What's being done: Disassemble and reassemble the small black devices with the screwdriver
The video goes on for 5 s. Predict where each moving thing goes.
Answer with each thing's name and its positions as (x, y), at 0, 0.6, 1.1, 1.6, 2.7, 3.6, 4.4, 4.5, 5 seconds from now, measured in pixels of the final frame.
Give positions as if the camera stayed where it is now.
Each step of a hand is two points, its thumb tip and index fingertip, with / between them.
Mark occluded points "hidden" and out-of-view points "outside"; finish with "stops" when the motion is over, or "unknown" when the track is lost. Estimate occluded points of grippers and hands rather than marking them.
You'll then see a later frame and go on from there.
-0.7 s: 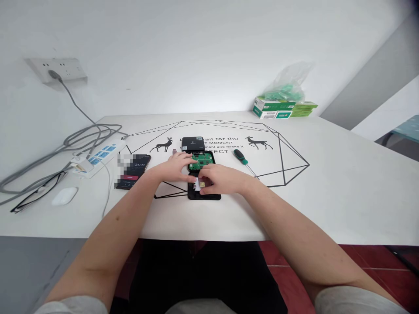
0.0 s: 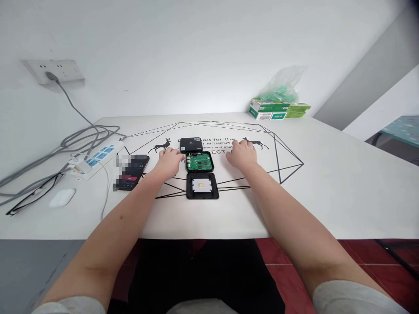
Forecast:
green and black screwdriver: (230, 154) (219, 150) (206, 154) (212, 144) (211, 146) (211, 146) (204, 151) (204, 151) (201, 154)
left hand: (179, 161)/(185, 162) (176, 164)/(182, 164) (177, 162)/(183, 164) (189, 161)/(190, 157) (187, 159)/(193, 159) (188, 161)/(192, 164) (194, 176)/(195, 179) (193, 176)/(195, 180) (194, 182)/(196, 185)
right hand: (229, 153)/(232, 147) (217, 138)/(224, 145) (199, 158)/(201, 150) (219, 135)/(221, 139) (216, 137)/(220, 139) (216, 138)/(219, 140) (208, 154)/(202, 134) (208, 154)/(202, 133) (204, 157)/(198, 140)

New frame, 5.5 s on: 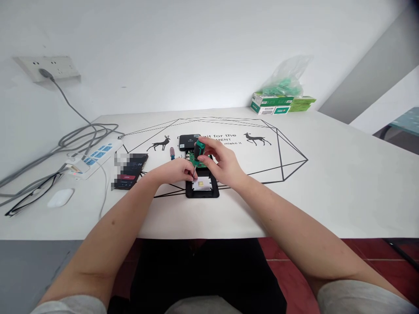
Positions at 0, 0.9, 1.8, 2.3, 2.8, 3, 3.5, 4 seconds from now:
green and black screwdriver: (198, 153) (203, 159) (212, 146) (212, 145) (212, 145) (210, 145) (200, 153) (203, 152)
right hand: (199, 157)/(194, 140) (201, 157)/(199, 144) (213, 143)/(216, 131) (213, 143)/(217, 130) (212, 144)/(217, 131) (211, 145)/(214, 130) (206, 153)/(200, 140) (202, 154)/(204, 141)

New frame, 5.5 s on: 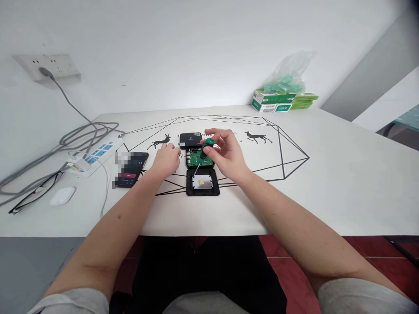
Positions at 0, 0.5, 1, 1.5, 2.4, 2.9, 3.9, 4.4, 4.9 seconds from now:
left hand: (175, 156)/(179, 155) (175, 157)/(182, 157) (176, 157)/(183, 158) (179, 157)/(182, 159) (180, 157)/(182, 160) (181, 157)/(182, 160) (181, 157)/(181, 161) (181, 156)/(181, 160) (189, 152)/(185, 157)
right hand: (204, 149)/(211, 142) (205, 150)/(202, 140) (207, 145)/(206, 139) (205, 148)/(205, 140) (204, 149)/(210, 141) (201, 155)/(197, 143) (205, 150)/(197, 142) stops

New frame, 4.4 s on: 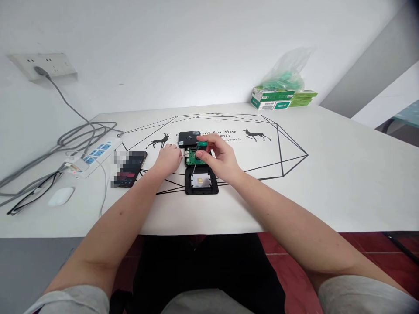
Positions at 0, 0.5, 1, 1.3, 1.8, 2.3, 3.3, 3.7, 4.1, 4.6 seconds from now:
green and black screwdriver: (200, 151) (200, 149) (196, 151) (202, 145) (212, 138) (212, 138) (189, 150) (190, 156) (192, 160) (196, 156)
left hand: (180, 155)/(180, 159) (188, 151)/(184, 156) (188, 156)/(190, 157) (188, 157)/(193, 156) (192, 163)/(197, 162) (193, 164)/(197, 164) (190, 180)/(194, 181) (189, 187)/(195, 186) (188, 181)/(196, 182) (176, 151)/(180, 151)
right hand: (197, 152)/(195, 140) (195, 150)/(196, 138) (194, 153)/(193, 136) (202, 145)/(205, 129) (212, 138)/(220, 121) (213, 138)/(220, 120) (185, 154)/(180, 140) (195, 151)/(185, 144) (191, 156)/(186, 146) (189, 153)/(196, 145)

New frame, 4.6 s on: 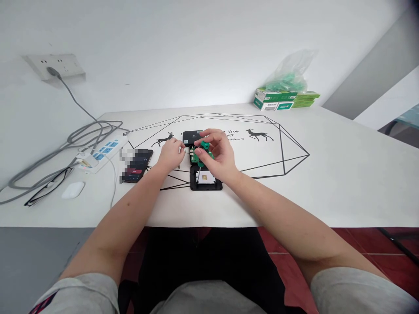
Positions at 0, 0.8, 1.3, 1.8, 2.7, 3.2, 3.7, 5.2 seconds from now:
left hand: (181, 149)/(185, 150) (182, 154)/(184, 153) (182, 153)/(183, 149) (180, 153)/(184, 153) (182, 152)/(183, 154) (183, 153)/(183, 155) (184, 153)/(184, 155) (196, 162)/(194, 162)
right hand: (197, 151)/(203, 143) (208, 146)/(194, 141) (198, 149)/(204, 143) (206, 150)/(193, 142) (201, 150)/(196, 145) (200, 152)/(190, 143) (190, 157)/(198, 146) (194, 156)/(194, 146)

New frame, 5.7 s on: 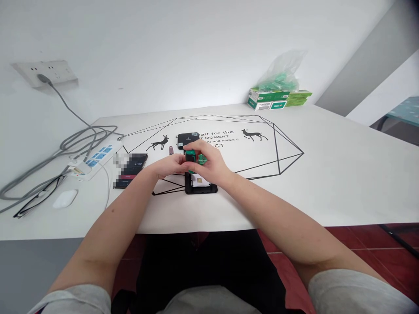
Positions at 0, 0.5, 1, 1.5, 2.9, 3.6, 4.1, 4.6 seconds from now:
green and black screwdriver: (190, 160) (187, 160) (200, 146) (203, 143) (202, 144) (208, 145) (209, 149) (209, 151)
left hand: (191, 169)/(190, 168) (191, 175)/(190, 172) (194, 178)/(190, 176) (194, 177)/(190, 176) (196, 174)/(190, 173) (196, 166)/(194, 167) (190, 161)/(186, 152) (192, 165)/(185, 151)
right hand: (181, 163)/(183, 151) (186, 162)/(179, 149) (199, 145)/(199, 129) (200, 144)/(202, 127) (197, 146)/(199, 128) (203, 145)/(202, 128) (203, 150)/(201, 136) (204, 151)/(202, 138)

